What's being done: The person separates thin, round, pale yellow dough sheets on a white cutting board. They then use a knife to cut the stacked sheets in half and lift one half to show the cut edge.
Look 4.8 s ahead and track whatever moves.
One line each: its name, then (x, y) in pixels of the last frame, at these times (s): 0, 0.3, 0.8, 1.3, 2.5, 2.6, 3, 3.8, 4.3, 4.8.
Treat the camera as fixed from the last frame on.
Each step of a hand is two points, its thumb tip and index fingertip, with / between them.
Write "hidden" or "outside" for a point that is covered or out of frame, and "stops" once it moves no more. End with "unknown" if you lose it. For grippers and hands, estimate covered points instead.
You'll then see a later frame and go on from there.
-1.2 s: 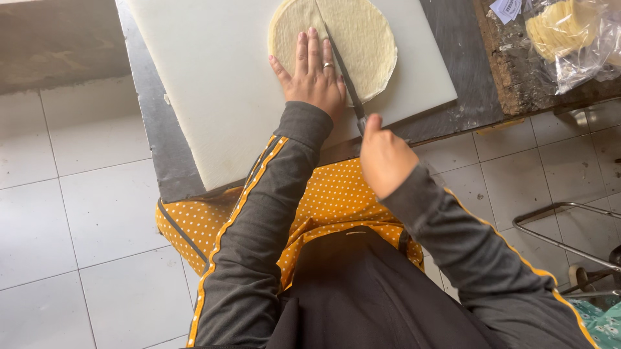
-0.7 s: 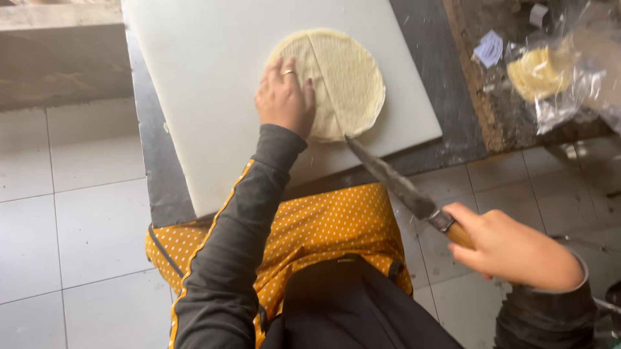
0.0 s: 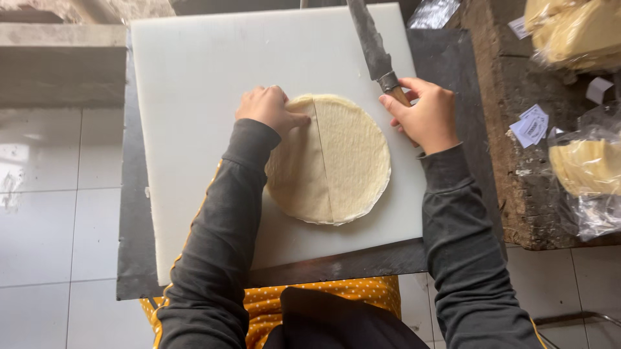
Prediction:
wooden-handled knife: (380, 68) (381, 76) (386, 78) (374, 83) stops
half-round stack of dough sheets: (294, 162) (293, 158) (289, 153) (299, 168) (354, 174) (350, 172) (344, 166) (345, 170) (357, 165) (357, 165)
half-round stack of dough sheets: (353, 158) (353, 158) (353, 158) (346, 153) (336, 173) (336, 173) hidden hidden hidden hidden
left hand: (306, 120)/(284, 106) (299, 119)/(285, 97) (296, 123)/(288, 94) (310, 143)/(280, 106) (335, 237)/(316, 229) (331, 237)/(314, 230) (332, 230)/(323, 235) (332, 129)/(302, 123) (336, 149)/(302, 108) (334, 144)/(313, 129)
right hand: (385, 104)/(400, 84) (389, 102)/(403, 81) (385, 104)/(410, 79) (338, 185)/(330, 129) (340, 130)/(335, 119) (334, 125)/(329, 114) (324, 120)/(326, 105) (329, 121)/(341, 100) (337, 129)/(342, 100) (336, 131)/(347, 109)

